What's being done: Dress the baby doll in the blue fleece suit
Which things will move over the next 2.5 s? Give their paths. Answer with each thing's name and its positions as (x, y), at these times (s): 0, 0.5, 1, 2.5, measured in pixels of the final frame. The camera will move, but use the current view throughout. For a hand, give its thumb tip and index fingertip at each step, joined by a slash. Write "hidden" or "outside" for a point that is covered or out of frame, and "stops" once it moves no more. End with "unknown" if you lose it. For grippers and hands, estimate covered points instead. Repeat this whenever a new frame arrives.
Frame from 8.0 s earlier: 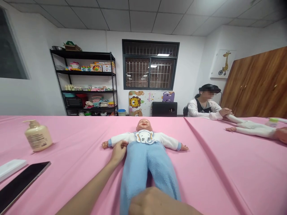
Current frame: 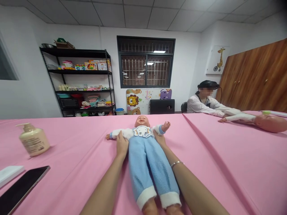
left hand: (124, 139)/(121, 131) (124, 140)/(121, 134) (125, 144)/(126, 140) (128, 143)/(129, 143)
right hand: (153, 130)/(157, 129) (167, 132)/(178, 133) (169, 143)/(170, 139) (141, 206)/(148, 198)

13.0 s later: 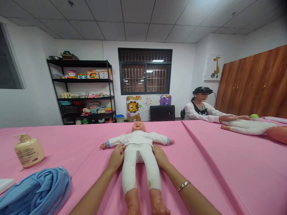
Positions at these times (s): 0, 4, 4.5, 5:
blue fleece suit: (36, 192) hidden hidden (143, 205)

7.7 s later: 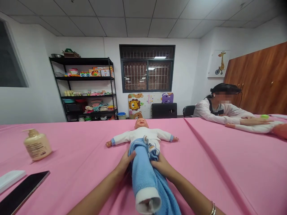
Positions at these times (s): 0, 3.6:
blue fleece suit: (147, 173) (149, 184)
left hand: (137, 151)/(138, 144) (145, 182)/(151, 164)

